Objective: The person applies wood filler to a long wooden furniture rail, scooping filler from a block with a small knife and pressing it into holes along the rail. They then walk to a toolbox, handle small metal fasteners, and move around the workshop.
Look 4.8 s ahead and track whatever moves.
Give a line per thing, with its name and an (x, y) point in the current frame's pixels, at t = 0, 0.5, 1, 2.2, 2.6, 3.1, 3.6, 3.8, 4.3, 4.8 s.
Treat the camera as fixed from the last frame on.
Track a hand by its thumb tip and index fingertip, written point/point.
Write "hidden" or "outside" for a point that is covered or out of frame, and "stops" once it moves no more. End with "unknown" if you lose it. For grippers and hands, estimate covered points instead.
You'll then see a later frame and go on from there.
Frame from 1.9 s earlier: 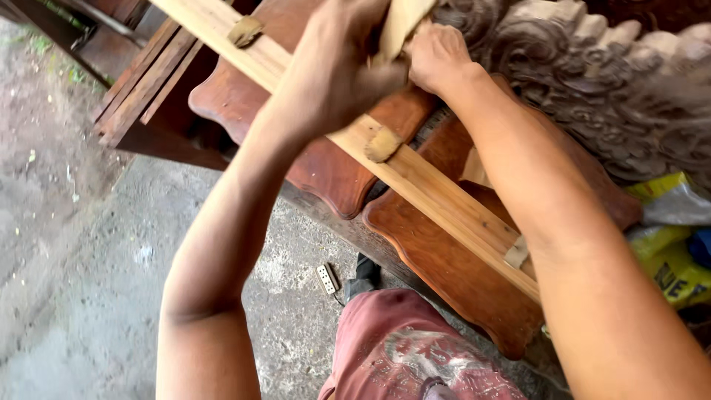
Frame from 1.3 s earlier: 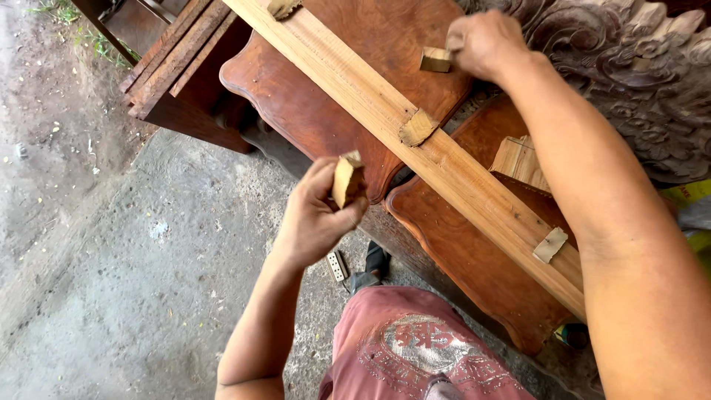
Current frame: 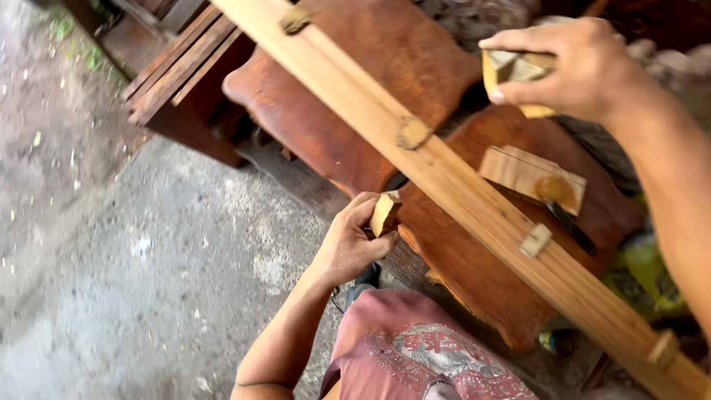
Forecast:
long pale wood offcut: (384, 213) outside outside outside outside hidden hidden hidden hidden hidden
bunch of small wood scraps: (519, 80) outside outside outside outside hidden hidden hidden hidden hidden
left hand: (395, 236)/(395, 217) outside outside outside outside outside outside outside outside outside
right hand: (506, 105)/(501, 54) outside outside outside outside outside outside outside outside outside

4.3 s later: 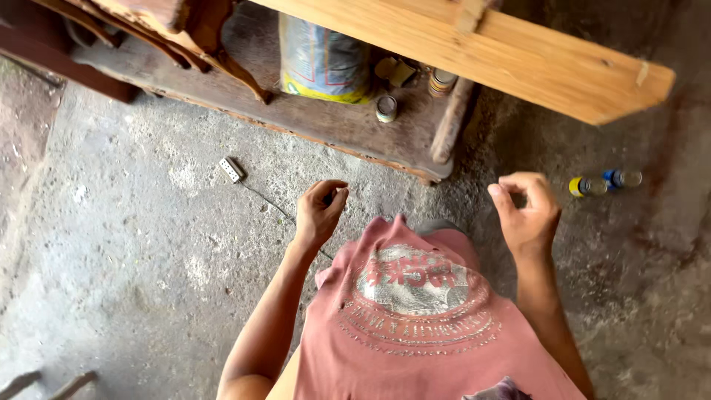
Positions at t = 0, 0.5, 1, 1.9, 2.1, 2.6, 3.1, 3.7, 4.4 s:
yellow Blue Bird sack: (324, 58) (324, 58) (324, 58) (324, 58) (324, 58) outside outside outside outside
left hand: (346, 191)/(343, 189) (287, 127)/(285, 122) (149, 24)/(168, 50) (258, 87)/(252, 91) (280, 72)/(265, 65) (313, 19)/outside (350, 34)/(335, 0) (239, 11)/(241, 2) (243, 8)/(240, 0)
right hand: (496, 187)/(508, 183) (514, 81)/(536, 60) (531, 102)/(555, 78) (463, 107)/(467, 103) (390, 89)/(395, 80) outside outside (376, 92)/(379, 82) (424, 49)/(448, 6)

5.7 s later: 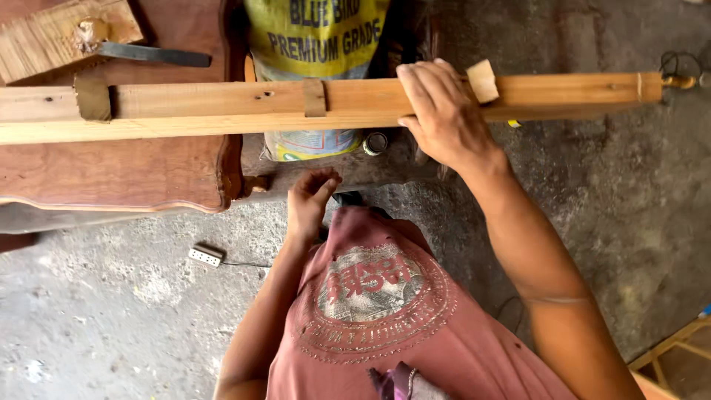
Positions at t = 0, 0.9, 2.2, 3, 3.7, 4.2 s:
small flat wooden insert: (482, 81) (473, 79) (485, 81) (543, 85) (362, 170) (169, 170)
left hand: (334, 178)/(333, 169) (423, 108)/(417, 50) (426, 109)/(422, 57) (430, 119)/(431, 62) (367, 200)/(350, 144) (192, 185)/(133, 152)
right hand: (399, 123)/(402, 67) (463, 107)/(476, 64) (484, 108)/(496, 65) (530, 113)/(553, 64) (376, 180)/(362, 144) (318, 80)/(248, 62)

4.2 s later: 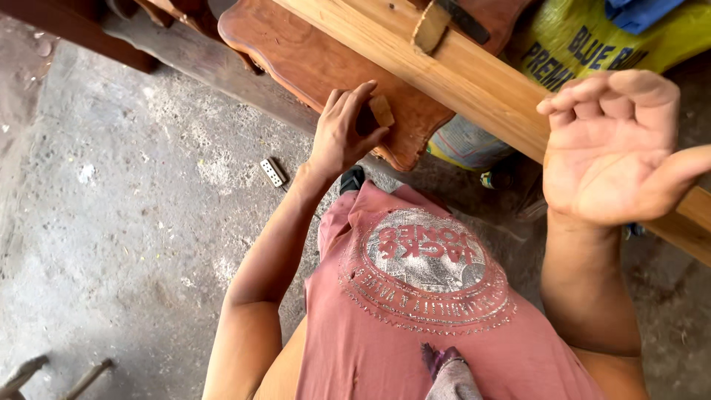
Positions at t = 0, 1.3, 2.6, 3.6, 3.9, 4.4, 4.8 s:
narrow metal filler knife: (462, 19) (462, 19) outside outside outside outside outside
left hand: (386, 135)/(374, 81) (465, 71)/(491, 106) (315, 62)/(309, 45) (518, 153)/(552, 78) (492, 132)/(510, 78) (544, 164)/(603, 89) (629, 233)/outside
right hand: (702, 161)/(618, 96) outside (512, 14)/outside outside outside outside outside

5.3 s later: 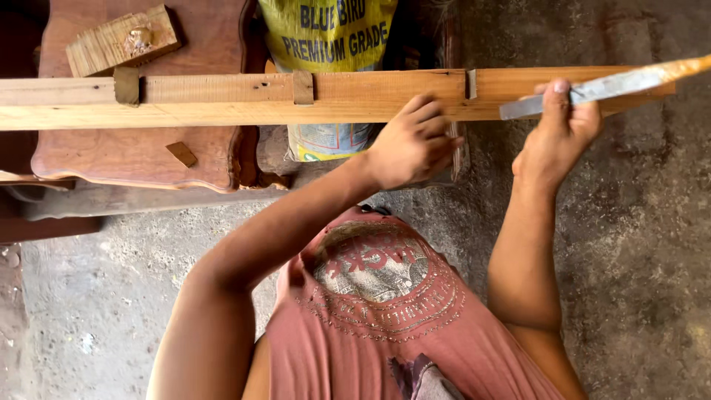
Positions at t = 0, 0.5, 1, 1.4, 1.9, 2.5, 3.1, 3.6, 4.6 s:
small flat wooden insert: (181, 153) (181, 153) (202, 158) (444, 120) (465, 85) (485, 82) (508, 86) (496, 84) (29, 138)
narrow metal filler knife: (605, 87) (508, 137) (540, 117) (578, 94) (551, 78) (504, 64) (541, 70) (561, 79) (253, 8)
left hand: (454, 155)/(449, 148) (223, 176)/(180, 170) (225, 170)/(197, 138) (435, 146)/(432, 94) (456, 114)/(457, 57) (441, 114)/(427, 51) (441, 110)/(436, 57) (474, 122)/(475, 51) (72, 135)/(11, 131)
right hand: (558, 80)/(550, 86) (505, 125)/(503, 129) (511, 122)/(503, 123) (552, 129)/(548, 113) (540, 111)/(536, 100) (483, 100)/(497, 63) (512, 111)/(535, 58) (564, 112)/(570, 109) (300, 12)/(290, 4)

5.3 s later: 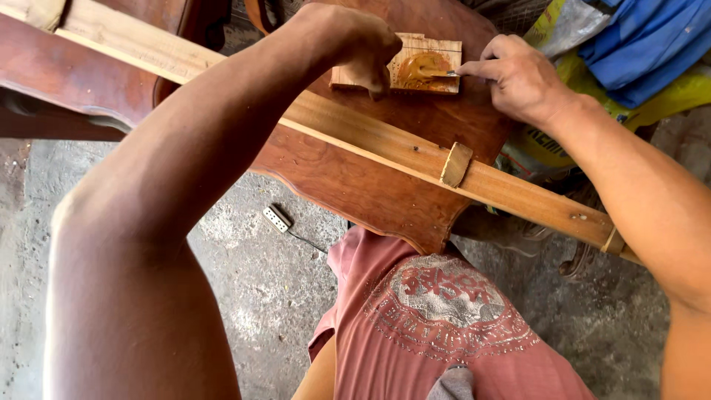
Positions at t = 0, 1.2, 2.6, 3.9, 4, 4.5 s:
small flat wooden insert: hidden (565, 172) (682, 342) (656, 324) (659, 324) (663, 302)
narrow metal filler knife: (447, 73) outside outside outside outside (691, 359)
left hand: (375, 87)/(382, 58) (553, 216)/(597, 145) (655, 370)/outside (635, 348)/(687, 312) (638, 347)/(692, 311) (636, 329)/(685, 290)
right hand: (500, 77)/(466, 74) outside (709, 392)/outside outside outside (679, 371)/outside

